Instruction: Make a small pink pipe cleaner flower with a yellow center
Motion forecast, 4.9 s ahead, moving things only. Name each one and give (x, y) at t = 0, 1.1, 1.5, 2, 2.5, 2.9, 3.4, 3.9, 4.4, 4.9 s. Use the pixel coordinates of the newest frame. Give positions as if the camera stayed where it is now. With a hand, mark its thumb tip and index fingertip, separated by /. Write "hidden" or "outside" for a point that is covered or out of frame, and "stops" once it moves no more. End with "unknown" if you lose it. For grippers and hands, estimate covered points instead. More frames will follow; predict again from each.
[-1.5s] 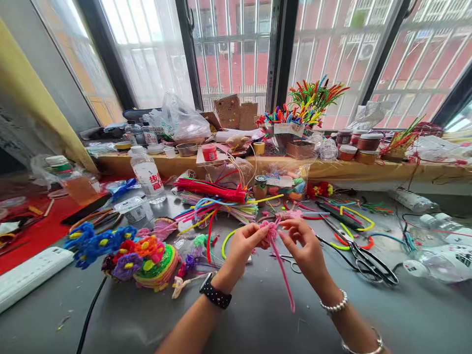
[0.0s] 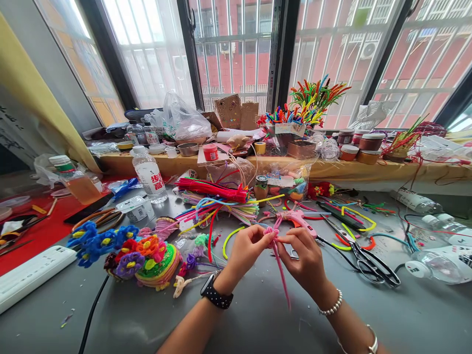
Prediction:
pink pipe cleaner flower: (273, 236) (273, 235) (274, 234) (269, 234) (262, 230) (272, 235) (272, 237) (270, 231) (275, 232) (274, 235)
left hand: (276, 234)/(271, 242) (275, 231)/(274, 240) (277, 232)/(275, 240) (271, 228)/(268, 231) (265, 227)/(255, 225) (272, 235)/(266, 233) (272, 235)/(273, 234) (270, 229)/(270, 227) (265, 221)/(273, 230) (272, 231)/(270, 231)
right hand: (280, 242)/(277, 243) (276, 235)/(273, 240) (279, 236)/(269, 238) (295, 227)/(291, 222) (290, 233)/(285, 230) (282, 239)/(274, 234) (283, 241)/(277, 237) (285, 235)/(283, 229) (283, 229)/(282, 236) (278, 231)/(278, 240)

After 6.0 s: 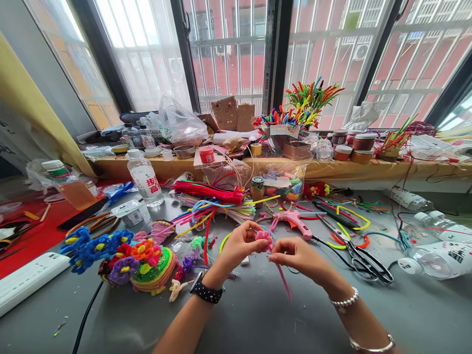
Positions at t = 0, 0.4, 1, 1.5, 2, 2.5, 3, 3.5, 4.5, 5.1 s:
left hand: (269, 242)/(262, 233) (261, 224)/(269, 233) (271, 237)/(268, 243) (277, 242)/(272, 249) (279, 250)/(270, 255) (282, 248)/(274, 252) (279, 249)/(268, 254) (277, 240)/(268, 246) (276, 239)/(272, 244) (270, 233)/(267, 237)
right hand: (270, 256)/(275, 262) (268, 241)/(271, 249) (271, 237)/(272, 245) (274, 237)/(277, 251) (273, 240)/(276, 252) (278, 236)/(282, 253) (278, 234)/(281, 247) (275, 233)/(273, 244) (277, 235)/(277, 247) (272, 237)/(274, 248)

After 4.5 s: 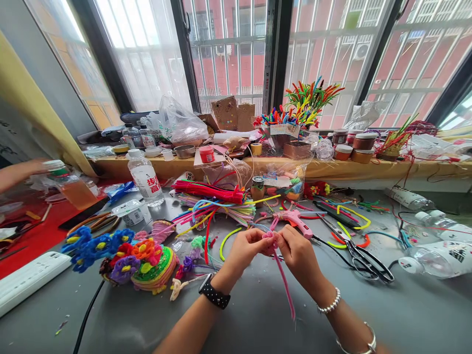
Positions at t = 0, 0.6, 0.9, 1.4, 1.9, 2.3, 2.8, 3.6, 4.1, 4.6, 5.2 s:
pink pipe cleaner flower: (270, 239) (266, 235) (267, 238) (265, 238) (268, 231) (271, 232) (270, 235) (256, 228) (249, 224) (258, 226) (257, 224)
small silver scissors: (282, 260) (282, 260) (282, 260) (282, 260) (282, 260) (282, 260) (282, 260) (285, 259) (283, 250) (274, 236) (268, 242)
left hand: (276, 238)/(272, 244) (270, 232)/(267, 236) (272, 234)/(271, 237) (268, 231)/(268, 235) (269, 235)/(263, 229) (275, 238)/(275, 237) (276, 240)/(275, 240) (260, 225)/(262, 227) (252, 222)/(254, 218) (261, 228)/(261, 226) (259, 228)/(259, 226)
right hand: (278, 235)/(277, 246) (272, 236)/(274, 247) (273, 238)/(274, 249) (270, 238)/(271, 249) (273, 234)/(271, 242) (274, 233)/(273, 243) (275, 232)/(275, 244) (301, 262)/(292, 258) (294, 260)/(292, 261) (268, 241)/(272, 250) (259, 255)/(264, 254)

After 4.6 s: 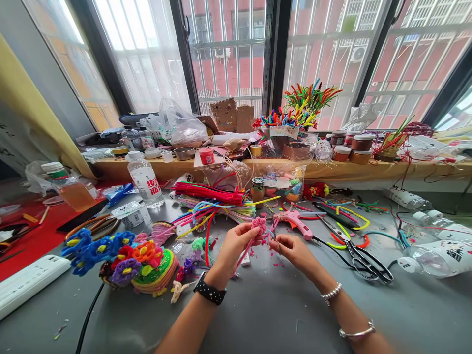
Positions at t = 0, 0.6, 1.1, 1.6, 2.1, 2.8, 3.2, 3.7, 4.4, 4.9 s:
right hand: (269, 242)/(273, 252) (260, 257)/(265, 255) (261, 253)/(267, 258) (263, 251)/(261, 257) (263, 250)/(262, 257) (263, 250)/(264, 259) (264, 251)/(264, 260) (265, 248)/(276, 261) (263, 253)/(276, 263) (265, 249)/(275, 260)

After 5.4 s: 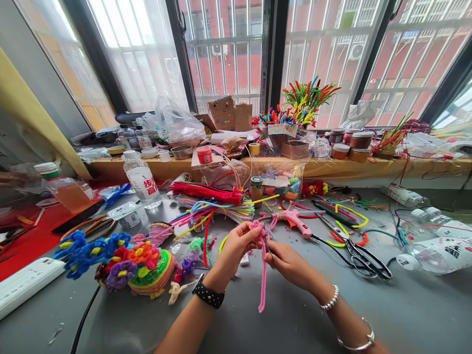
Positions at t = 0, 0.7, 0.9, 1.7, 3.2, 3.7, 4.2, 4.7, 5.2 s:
pink pipe cleaner flower: (259, 232) (257, 231) (255, 229) (252, 228) (254, 228) (256, 228) (254, 227) stops
left hand: (262, 228)/(261, 232) (262, 227)/(259, 231) (259, 226)/(258, 230) (259, 229)/(258, 233) (256, 224)/(257, 225) (258, 226)/(259, 226) (254, 223)/(254, 223) stops
right hand: (263, 255)/(266, 263) (264, 251)/(266, 266) (262, 247)/(270, 263) (263, 251)/(278, 261) (262, 250)/(258, 258) (262, 251)/(263, 262) (259, 247)/(268, 265) (260, 256)/(269, 263) (261, 256)/(277, 265)

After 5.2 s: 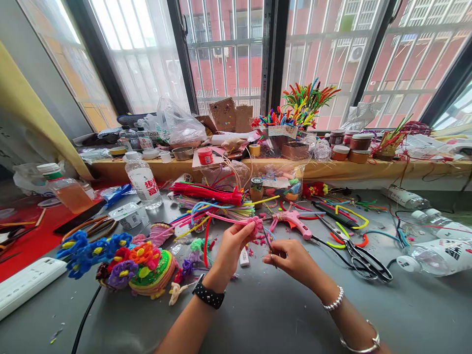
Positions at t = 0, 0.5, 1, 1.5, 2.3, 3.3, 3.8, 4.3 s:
left hand: (255, 225)/(256, 221) (258, 227)/(261, 226) (259, 227)/(261, 227) (259, 227)/(261, 226) (258, 226)/(260, 225) (260, 229)/(260, 226) stops
right hand: (261, 257)/(277, 266) (262, 253)/(271, 262) (260, 254)/(272, 263) (260, 252)/(275, 263) (263, 246)/(277, 263) (262, 258)/(277, 261) (268, 261)/(286, 264) (270, 262)/(287, 265)

